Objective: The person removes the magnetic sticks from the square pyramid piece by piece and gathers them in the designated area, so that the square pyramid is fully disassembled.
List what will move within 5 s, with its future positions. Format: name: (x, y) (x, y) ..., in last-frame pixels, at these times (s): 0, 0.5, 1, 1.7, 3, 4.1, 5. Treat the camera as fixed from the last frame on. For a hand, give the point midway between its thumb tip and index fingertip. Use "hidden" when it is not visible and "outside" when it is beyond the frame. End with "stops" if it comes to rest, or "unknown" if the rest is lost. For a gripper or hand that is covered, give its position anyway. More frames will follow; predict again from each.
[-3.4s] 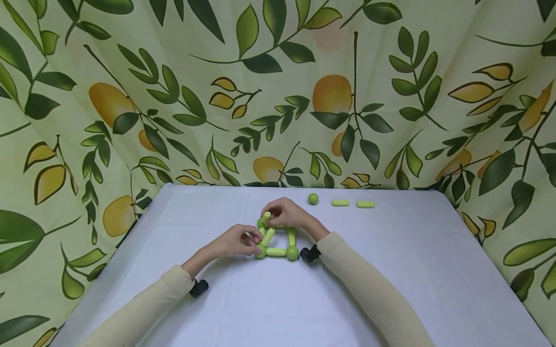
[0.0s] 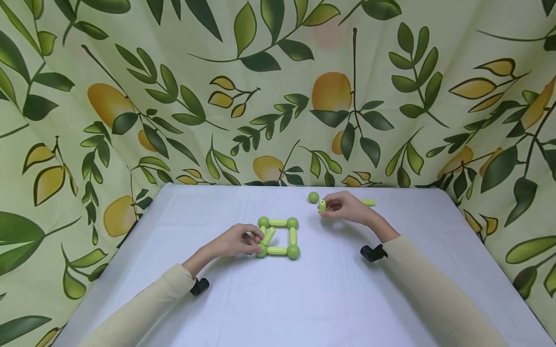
light green magnetic stick: (322, 207) (352, 211) (368, 215) (353, 214) (343, 213) stops
right hand: (325, 215) (356, 220) (375, 221) (361, 217) (350, 215) (339, 205) (305, 218)

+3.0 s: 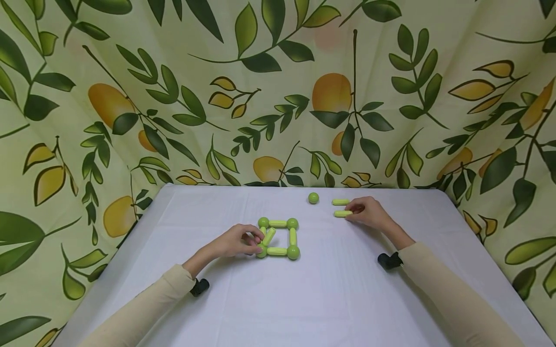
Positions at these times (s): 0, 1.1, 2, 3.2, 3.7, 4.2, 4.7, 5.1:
right hand: (350, 216) (338, 205) (305, 219) (270, 238) (269, 239) (270, 239) (270, 238) (276, 229)

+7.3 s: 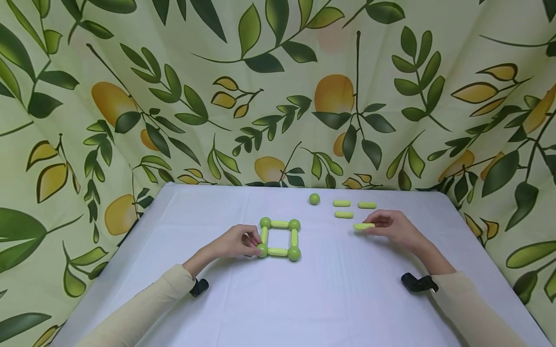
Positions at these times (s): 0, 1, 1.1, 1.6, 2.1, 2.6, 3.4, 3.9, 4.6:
left hand: (262, 253) (262, 252) (262, 252) (262, 252) (267, 236) (282, 223) (297, 223) stops
right hand: (369, 229) (375, 219) (375, 219) (379, 217) (377, 214) (344, 231) (309, 244) (300, 243) (295, 240)

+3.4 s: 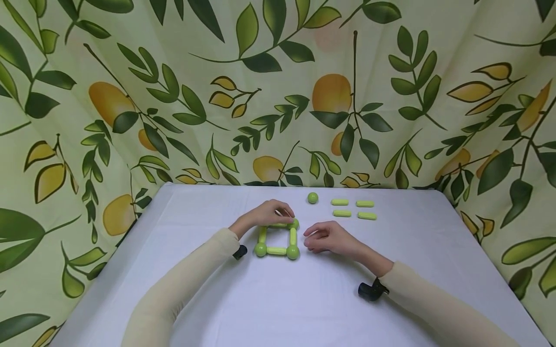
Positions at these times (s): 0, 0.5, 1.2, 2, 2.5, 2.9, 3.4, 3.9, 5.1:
light green magnetic stick: (293, 237) (293, 237) (290, 236) (291, 236) (293, 234) (302, 230) (332, 230) (347, 228) (345, 227)
right hand: (308, 242) (299, 242) (294, 239) (294, 240) (296, 241) (307, 237) (336, 234) (352, 233) (350, 230)

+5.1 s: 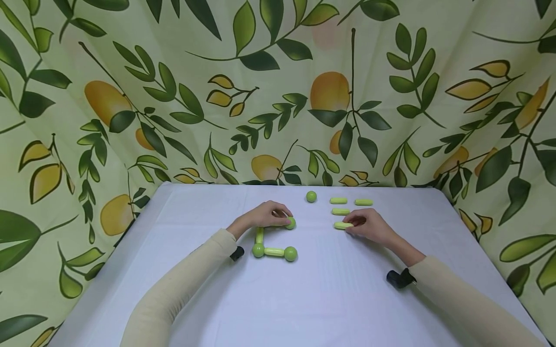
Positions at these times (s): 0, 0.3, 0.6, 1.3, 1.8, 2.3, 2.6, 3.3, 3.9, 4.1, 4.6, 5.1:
green magnetic ball: (290, 223) (291, 223) (290, 223) (290, 223) (290, 223) (290, 223) (288, 223) (288, 223) (288, 224) (291, 225) (304, 222) (312, 211)
left hand: (293, 222) (293, 222) (289, 223) (281, 225) (279, 225) (278, 225) (278, 225) (274, 225) stops
right hand: (349, 229) (349, 228) (351, 226) (335, 214) (318, 217) (298, 219) (289, 222) (285, 228) (285, 228) (287, 228) (302, 225) (311, 214)

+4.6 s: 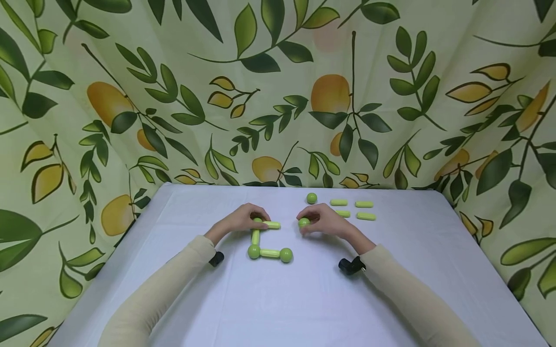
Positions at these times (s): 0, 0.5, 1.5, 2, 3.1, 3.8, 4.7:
green magnetic ball: (304, 224) (312, 213) stops
right hand: (302, 227) (311, 215) (311, 214) (311, 209) (278, 222) (272, 228) (272, 228)

